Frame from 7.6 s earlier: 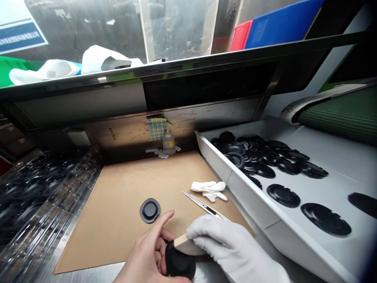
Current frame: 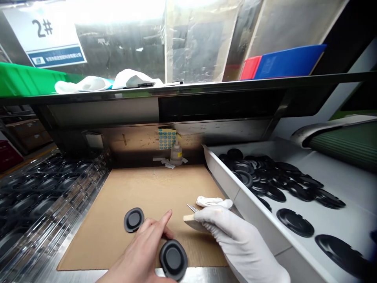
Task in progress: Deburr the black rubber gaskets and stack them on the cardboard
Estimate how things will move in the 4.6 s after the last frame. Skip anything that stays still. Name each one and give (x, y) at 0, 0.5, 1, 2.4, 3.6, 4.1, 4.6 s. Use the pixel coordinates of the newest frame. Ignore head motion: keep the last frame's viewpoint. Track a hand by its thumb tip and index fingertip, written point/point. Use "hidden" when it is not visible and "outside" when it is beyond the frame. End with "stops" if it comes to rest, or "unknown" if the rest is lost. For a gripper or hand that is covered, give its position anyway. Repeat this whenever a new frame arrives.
black rubber gasket: (173, 259) (179, 271) (179, 278) (174, 272) (161, 241) (168, 243) (168, 243)
black rubber gasket: (134, 219) (134, 219) (134, 219) (134, 219) (134, 219) (137, 228) (163, 266)
beige sanding block: (196, 222) (189, 248) (179, 265) outside (214, 273) stops
white cloth: (214, 203) (214, 203) (214, 203) (214, 203) (202, 212) (199, 217) (179, 265)
left hand: outside/(172, 210) outside/(175, 220) outside/(173, 220) outside/(167, 223) (166, 271)/(163, 206) (130, 245)/(143, 204) outside/(180, 260)
right hand: (202, 223)/(195, 223) (191, 236)/(185, 243) (174, 274)/(168, 272) (211, 255)/(207, 253) (203, 212)/(198, 212) (201, 219)/(195, 216) outside

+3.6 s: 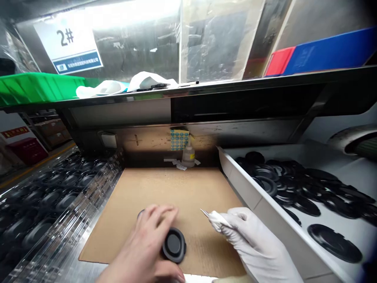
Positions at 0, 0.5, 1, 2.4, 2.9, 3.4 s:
black rubber gasket: (174, 244) (181, 247) stops
black rubber gasket: (141, 214) (150, 229) (178, 273) (182, 249) (182, 241) (180, 248)
white cloth: (219, 220) (215, 225) (195, 275) (227, 206) stops
silver utility knife: (205, 213) (205, 213) (205, 213) (218, 225) (223, 223) (228, 222)
left hand: (179, 276)/(175, 209) (143, 245)/(155, 206) outside/(194, 268) (188, 280)/(183, 213) (182, 266)/(193, 212) (175, 268)/(188, 211)
right hand: (221, 221)/(215, 220) (218, 228)/(211, 224) outside (211, 214)/(212, 201) unknown

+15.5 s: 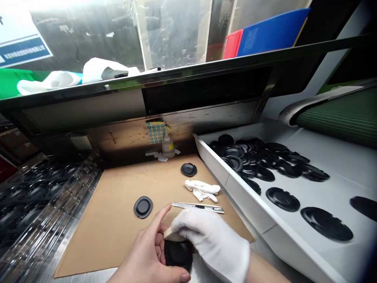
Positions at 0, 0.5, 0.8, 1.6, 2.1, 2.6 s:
beige sanding block: (174, 233) (178, 237) (173, 233) (188, 239) (172, 264) hidden
left hand: (187, 280)/(168, 205) outside/(169, 209) outside/(168, 209) outside/(167, 207) (176, 282)/(169, 207) (174, 276)/(179, 219)
right hand: (177, 240)/(171, 244) (177, 239)/(173, 244) (176, 259)/(171, 256) (178, 236)/(174, 244) (174, 271)/(167, 265) unknown

